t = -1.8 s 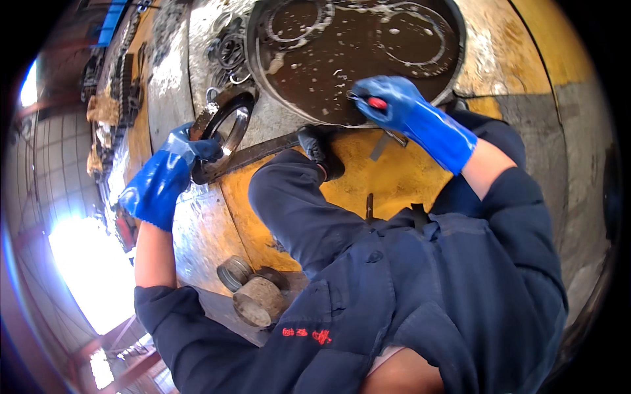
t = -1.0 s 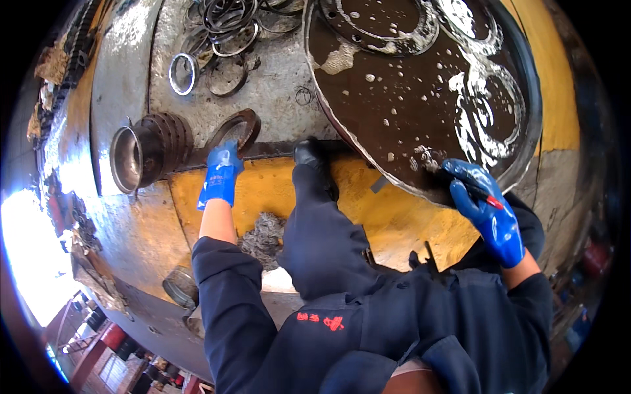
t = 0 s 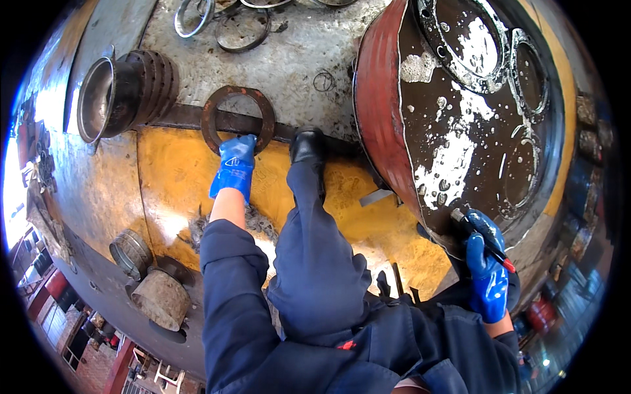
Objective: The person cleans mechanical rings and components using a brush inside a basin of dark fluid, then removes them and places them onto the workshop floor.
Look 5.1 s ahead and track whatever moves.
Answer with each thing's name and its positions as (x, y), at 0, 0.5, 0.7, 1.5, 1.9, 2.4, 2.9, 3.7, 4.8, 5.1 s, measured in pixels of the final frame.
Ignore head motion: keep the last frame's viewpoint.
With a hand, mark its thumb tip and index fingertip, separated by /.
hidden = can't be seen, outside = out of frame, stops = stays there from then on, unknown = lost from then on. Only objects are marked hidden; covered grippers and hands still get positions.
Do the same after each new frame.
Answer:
brush with red-tipped handle: (481, 236) (479, 238) (479, 239) (476, 237) (474, 222) (461, 201) (470, 185) (520, 189) (553, 188) (552, 189)
left hand: (248, 148)/(251, 143) (244, 140)/(247, 134) (245, 140)/(248, 135) (240, 145)/(240, 142) (202, 201)/(203, 201) (118, 222)/(144, 179) (562, 274)/(550, 240) (527, 204)/(526, 193) (478, 182)/(469, 166) (459, 163)/(444, 143)
right hand: (474, 238)/(473, 219) (472, 239)/(472, 220) (471, 240)/(472, 221) (469, 237)/(470, 219) (466, 223)/(466, 208) (462, 198)/(462, 189) (467, 183)/(466, 182) (514, 180)/(508, 169) (550, 191)/(545, 185) (555, 192)/(549, 185)

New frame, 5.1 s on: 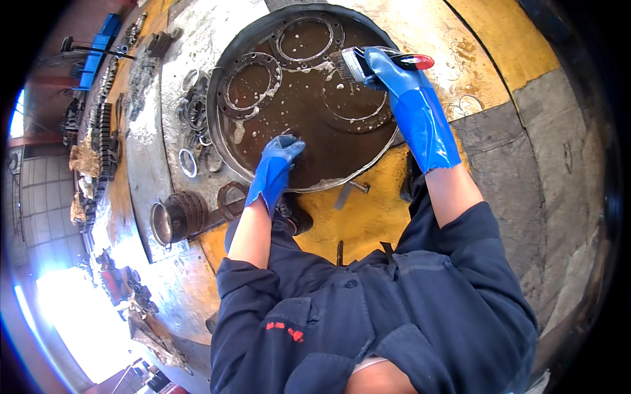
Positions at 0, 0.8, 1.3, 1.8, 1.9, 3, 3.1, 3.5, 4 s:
brush with red-tipped handle: (377, 64) (376, 64) (380, 63) (377, 62) (376, 62) (344, 74) (336, 83) (320, 118) (267, 119)
thick rusty metal ring: (357, 97) (357, 97) (357, 97) (350, 98) (349, 97) (282, 119) (276, 123) (278, 136) (271, 136)
left hand: (302, 142)/(296, 139) (327, 114)/(326, 122) (323, 99)/(303, 85) (299, 101)/(297, 95) (301, 101)/(301, 97) (234, 116)/(233, 114) (235, 124)/(234, 122) (242, 144)/(230, 138) (257, 152)/(252, 133)
right hand: (379, 63)/(373, 67) (361, 52)/(358, 63) (367, 46)/(363, 57) (378, 50)/(378, 53) (382, 50)/(385, 51) (341, 78)/(342, 86) (333, 87)/(335, 92) (319, 120)/(324, 122) (256, 122)/(252, 127)

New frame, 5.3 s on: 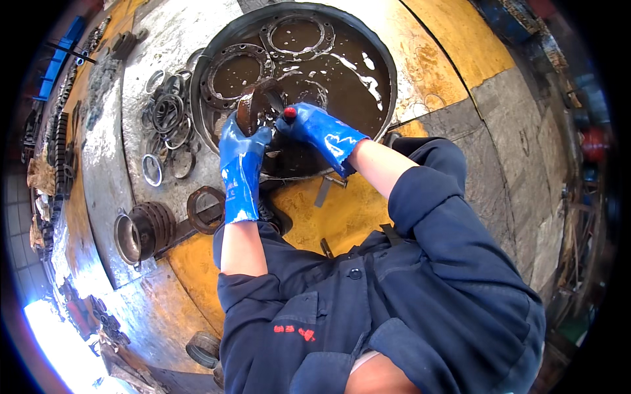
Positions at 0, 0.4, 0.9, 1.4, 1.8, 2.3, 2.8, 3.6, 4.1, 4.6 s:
brush with red-tipped handle: (283, 118) (296, 102) (276, 128) (273, 129) (268, 122) (290, 127) (265, 91) (285, 60) (300, 57) (321, 85)
thick rusty metal ring: (264, 111) (273, 109) (275, 105) (255, 114) (258, 114) (265, 116) (259, 124) (255, 110) (277, 96) (280, 95)
left hand: (267, 128)/(254, 111) (257, 108)/(245, 101) (246, 109)/(234, 103) (237, 109)/(227, 103) (237, 108)/(229, 102) (227, 107)/(232, 104) (196, 116)/(215, 114) (255, 117)/(241, 100) (270, 120)/(252, 97) (266, 117)/(249, 97)
right hand: (279, 127)/(285, 123) (287, 101)/(285, 108) (269, 143)/(275, 139) (259, 137)/(259, 123) (272, 117)/(268, 110) (282, 129)/(288, 133) (249, 95)/(252, 106) (281, 58)/(284, 66) (289, 48)/(285, 54) (313, 81)/(311, 91)

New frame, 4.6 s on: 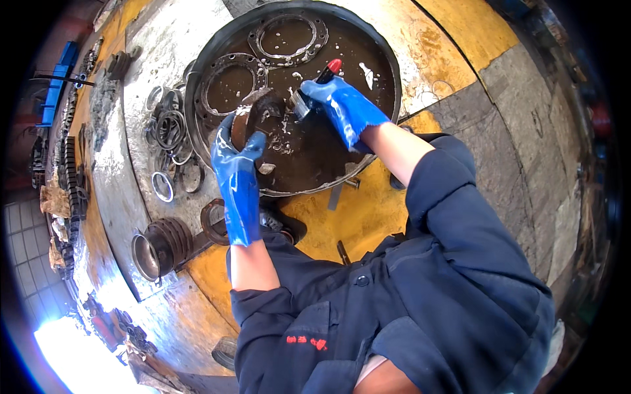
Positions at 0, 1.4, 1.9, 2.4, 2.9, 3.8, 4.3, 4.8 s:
brush with red-tipped handle: (312, 91) (271, 134) (263, 136) (302, 115) (276, 146) (258, 85) (312, 124) (296, 149)
thick rusty metal ring: (259, 122) (252, 143) (249, 143) (255, 139) (251, 140) (251, 146) stops
left hand: (257, 137)/(236, 117) (208, 134)/(214, 127) (204, 134)/(216, 127) (210, 130)/(220, 124) (207, 127)/(224, 122) (206, 136)/(214, 130) stops
right hand: (302, 89)/(303, 98) (276, 150)/(276, 141) (255, 140)/(248, 138) (296, 121)/(297, 120) (266, 143)/(264, 152) (257, 86)/(249, 79) (307, 117)/(303, 122) (289, 146)/(287, 156)

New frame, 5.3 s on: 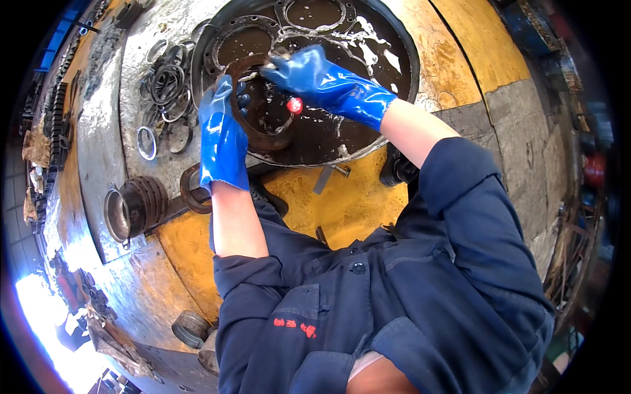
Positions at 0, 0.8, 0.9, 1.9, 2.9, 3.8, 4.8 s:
brush with red-tipped handle: (282, 79) (298, 110) (295, 114) (281, 121) (283, 109) (281, 99) (282, 31)
thick rusty metal ring: (260, 102) (267, 89) (266, 88) (267, 102) (265, 100) (278, 105) (259, 98)
left hand: (226, 79)/(233, 77) (257, 83)/(245, 78) (257, 85)/(240, 79) (252, 114)/(247, 112) (252, 105)/(245, 101) (272, 82)/(264, 80) (274, 116)/(260, 98)
right hand: (283, 79)/(272, 72) (289, 118)/(295, 117) (285, 120)/(290, 126) (284, 133)/(285, 126) (284, 127)/(285, 123) (292, 106)/(291, 101) (273, 21)/(284, 31)

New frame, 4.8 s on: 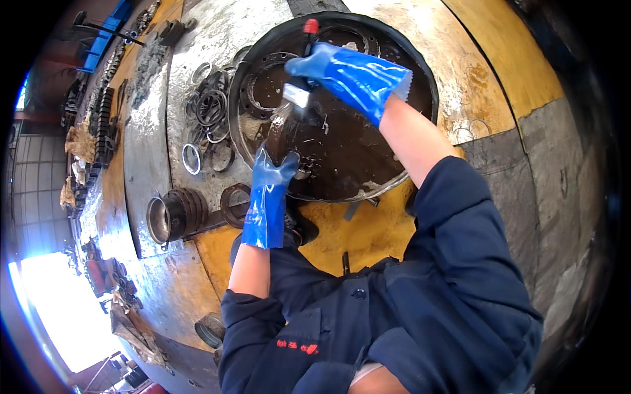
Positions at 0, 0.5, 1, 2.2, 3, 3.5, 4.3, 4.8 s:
brush with red-tipped handle: (303, 75) (343, 98) (285, 103) (317, 120) (334, 117) (300, 161) (360, 89) (362, 86)
thick rusty metal ring: (287, 136) (295, 134) (289, 142) (297, 130) (299, 143) (288, 145) (311, 149) (309, 151)
left hand: (299, 153)/(288, 135) (296, 152)/(285, 135) (292, 156)/(282, 136) (290, 147)/(284, 131) (266, 143)/(262, 135) (247, 140)/(253, 135) (296, 128)/(300, 127) (280, 150)/(286, 137)
right hand: (292, 67)/(306, 73) (337, 91)/(344, 93) (265, 97)/(287, 100) (319, 129)/(313, 118) (321, 120)/(308, 122) (304, 173)/(302, 165) (351, 86)/(349, 92) (352, 85)/(348, 89)

